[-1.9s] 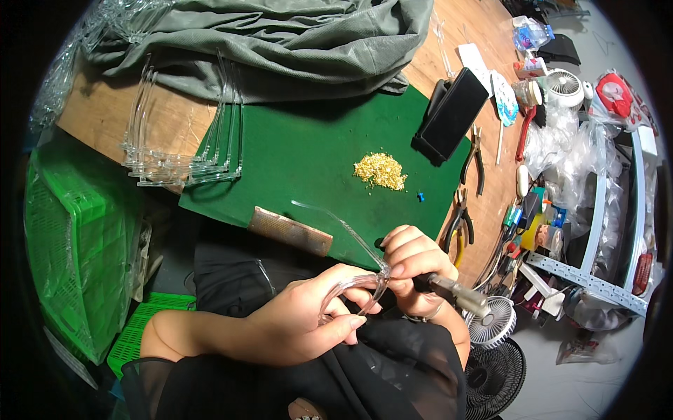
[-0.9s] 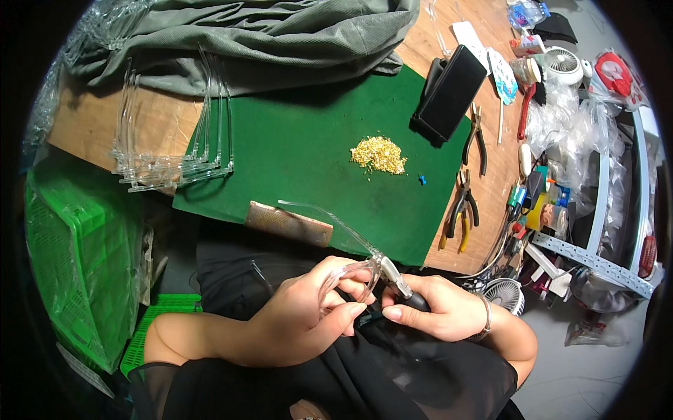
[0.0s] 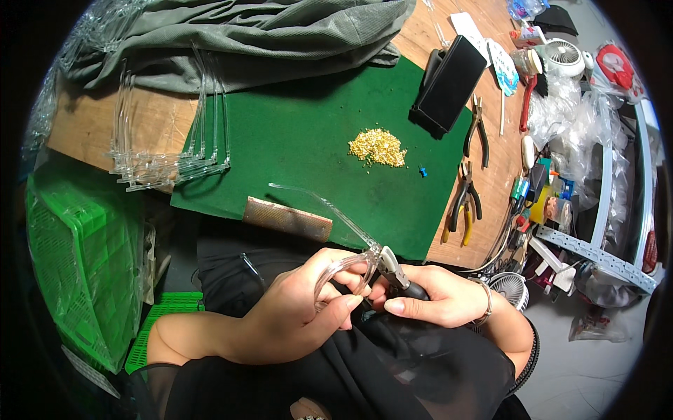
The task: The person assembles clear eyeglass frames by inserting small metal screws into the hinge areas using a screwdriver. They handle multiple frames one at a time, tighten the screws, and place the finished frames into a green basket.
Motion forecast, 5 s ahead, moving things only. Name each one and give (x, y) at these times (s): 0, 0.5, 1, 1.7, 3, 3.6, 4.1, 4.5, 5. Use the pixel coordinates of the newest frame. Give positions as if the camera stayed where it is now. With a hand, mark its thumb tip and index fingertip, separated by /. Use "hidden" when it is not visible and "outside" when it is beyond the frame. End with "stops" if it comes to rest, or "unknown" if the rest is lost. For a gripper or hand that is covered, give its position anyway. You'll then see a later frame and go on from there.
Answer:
clear eyeglass frame: (345, 266) (323, 270) (285, 295) (297, 203) (324, 228) (321, 230) stops
black-handled pliers with white jaws: (399, 276) (395, 248) (359, 195) (375, 174) (427, 292) (429, 290) (429, 293) (431, 292) (424, 277)
left hand: (351, 305)/(358, 265) (346, 296)/(354, 240) (321, 277)/(345, 225) (326, 275)/(313, 195) (356, 292)/(365, 233) (356, 296)/(369, 239) (358, 297)/(370, 238) (359, 299)/(369, 241) (353, 301)/(364, 245)
right hand: (387, 307)/(375, 295) (386, 280)/(370, 264) (363, 208)/(369, 169) (371, 187)/(377, 179) (359, 279)/(371, 267) (359, 276)/(376, 266) (363, 285)/(374, 271) (364, 289)/(375, 269) (378, 268)/(387, 251)

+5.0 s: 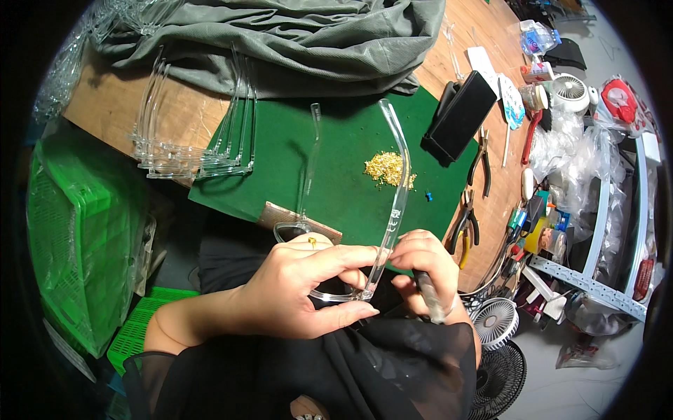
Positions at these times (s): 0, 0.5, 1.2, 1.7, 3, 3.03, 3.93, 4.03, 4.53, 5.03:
clear eyeglass frame: (336, 237) (334, 239) (315, 228) (326, 232) (332, 222) (336, 225) (330, 238) (331, 238) stops
black-handled pliers with white jaws: (426, 288) (391, 286) (393, 295) (397, 272) (443, 288) (436, 294) (424, 305) (421, 309) (427, 312) (430, 302)
left hand: (360, 305)/(377, 253) (354, 300)/(379, 269) (358, 299)/(384, 282) (355, 296)/(373, 251) (364, 290)/(373, 231) (366, 292)/(376, 234) (367, 305)/(378, 247) stops
right hand: (385, 277)/(395, 261) (388, 286)/(382, 263) (381, 290)/(381, 273) (383, 283)/(384, 251) (383, 268)/(397, 262) (379, 272)/(394, 264) (366, 285)/(381, 279) (366, 285)/(381, 280) (367, 291)/(381, 283) (372, 294)/(384, 279)

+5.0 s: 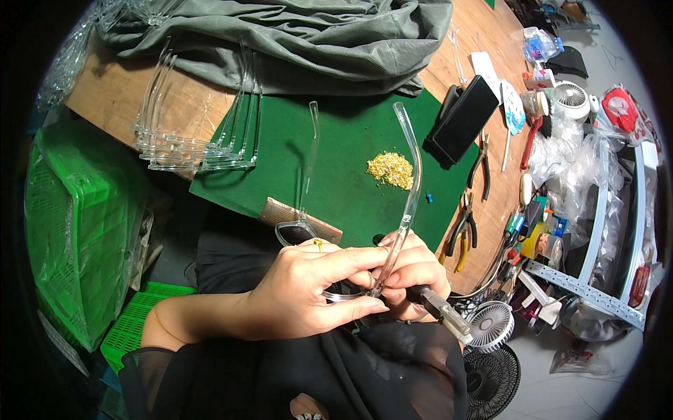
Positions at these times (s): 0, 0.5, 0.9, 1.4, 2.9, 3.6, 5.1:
clear eyeglass frame: (336, 240) (336, 238) (316, 226) (314, 224) (117, 228) hidden hidden
stack of clear eyeglass frames: (197, 140) (197, 140) (197, 140) (197, 140) (197, 140) (180, 146) hidden
black-handled pliers with white jaws: (432, 301) (397, 281) (390, 290) (386, 289) (372, 236) (370, 223) (384, 220)
left hand: (370, 307)/(384, 249) (359, 304)/(380, 264) (356, 291)/(385, 273) (354, 291)/(374, 272) (72, 228)/(114, 184) (198, 196)/(194, 177) outside
right hand: (375, 293)/(387, 278) (393, 281)/(389, 254) (385, 283)/(385, 261) (378, 280)/(385, 265) (353, 240)/(363, 231) (354, 233)/(364, 223) (380, 232)/(390, 211)

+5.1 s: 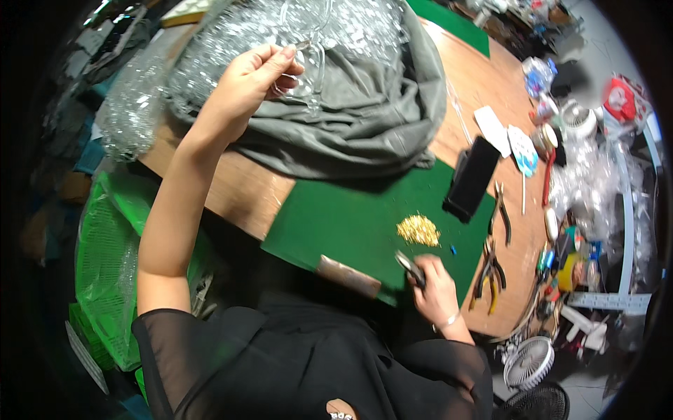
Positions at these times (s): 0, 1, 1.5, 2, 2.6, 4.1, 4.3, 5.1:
clear eyeglass frame: (303, 47) (333, 239) (359, 253) (364, 258) (365, 259) (363, 258) (362, 258) (358, 254)
black-handled pliers with white jaws: (413, 271) (410, 262) (438, 309) (434, 325) (433, 325) (430, 324) (429, 321) (416, 309)
left hand: (280, 50)/(287, 68) (371, 293)/(369, 241) (392, 316)/(397, 254) (393, 327)/(405, 269) (392, 327)/(405, 270) (385, 328)/(403, 273) (384, 329)/(402, 273) (377, 321)/(393, 276)
right hand: (411, 282)/(417, 263) (414, 272)/(414, 262) (403, 287)/(412, 284) (395, 297)/(406, 293) (391, 300)/(405, 293) (386, 306)/(399, 297) (385, 307)/(398, 296) (418, 314)/(410, 287)

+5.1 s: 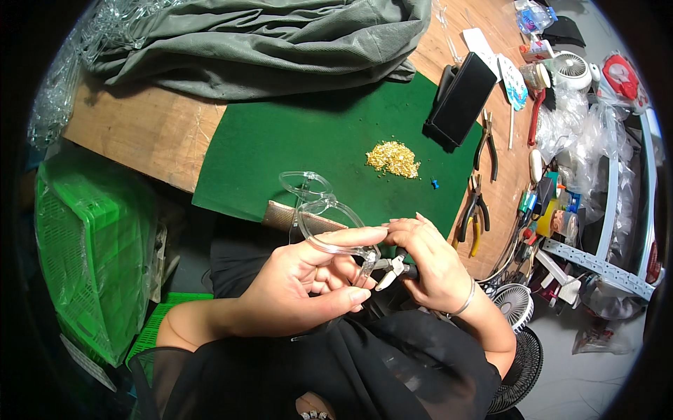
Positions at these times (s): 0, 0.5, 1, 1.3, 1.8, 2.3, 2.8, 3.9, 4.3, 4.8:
clear eyeglass frame: (321, 203) (325, 207) (340, 200) (342, 197) (328, 184) (302, 162) (296, 187) (324, 204) stops
black-handled pliers with white jaws: (397, 267) (389, 273) (384, 288) (382, 288) (379, 269) (403, 196) (391, 175) (439, 291) (435, 291) (441, 294)
left hand: (353, 297)/(371, 231) (361, 302)/(379, 232) (370, 317)/(394, 259) (373, 313)/(394, 267) (376, 304)/(384, 242) (347, 269)/(360, 228) (359, 283)/(360, 202) (374, 306)/(384, 221) stops
right hand: (399, 270)/(390, 240) (395, 272)/(384, 241) (386, 275)/(385, 252) (381, 271)/(383, 250) (385, 265)/(381, 237) (399, 209)/(403, 197) (389, 186)/(397, 179) (373, 273)/(387, 261) (374, 270)/(388, 261) (373, 278)/(386, 265)

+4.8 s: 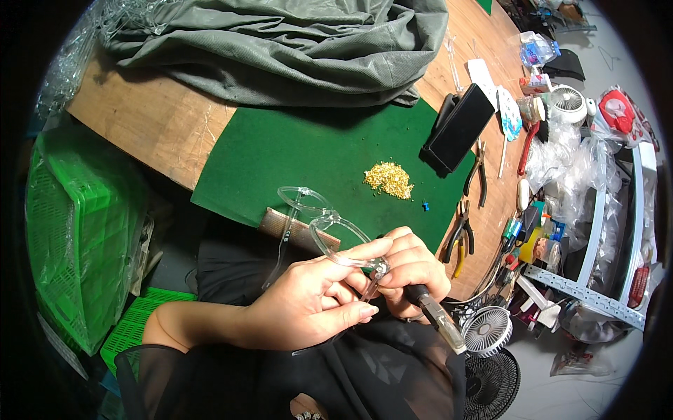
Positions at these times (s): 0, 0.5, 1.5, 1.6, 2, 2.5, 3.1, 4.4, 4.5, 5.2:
clear eyeglass frame: (326, 218) (321, 219) (329, 216) (327, 213) (324, 212) (345, 206) (336, 200) (346, 180) (346, 179) (361, 186)
black-handled pliers with white jaws: (430, 307) (421, 309) (391, 282) (389, 280) (382, 283) (377, 297) (373, 280) (380, 197) (380, 195) (412, 312)
left hand: (365, 319)/(379, 241) (361, 319)/(378, 241) (353, 310)/(376, 248) (352, 309)/(375, 247) (352, 307)/(374, 249) (363, 318)/(394, 272) (357, 322)/(378, 256) (334, 273)/(314, 188) (333, 270)/(308, 176) (352, 283)/(325, 183)
right hand: (367, 288)/(380, 278) (364, 286)/(378, 278) (386, 281)/(381, 255) (385, 282)/(380, 254) (384, 284)/(377, 256) (375, 283)/(379, 263) (374, 279)/(373, 250) (376, 208)/(385, 202) (375, 206)/(385, 202) (353, 277)/(369, 273)

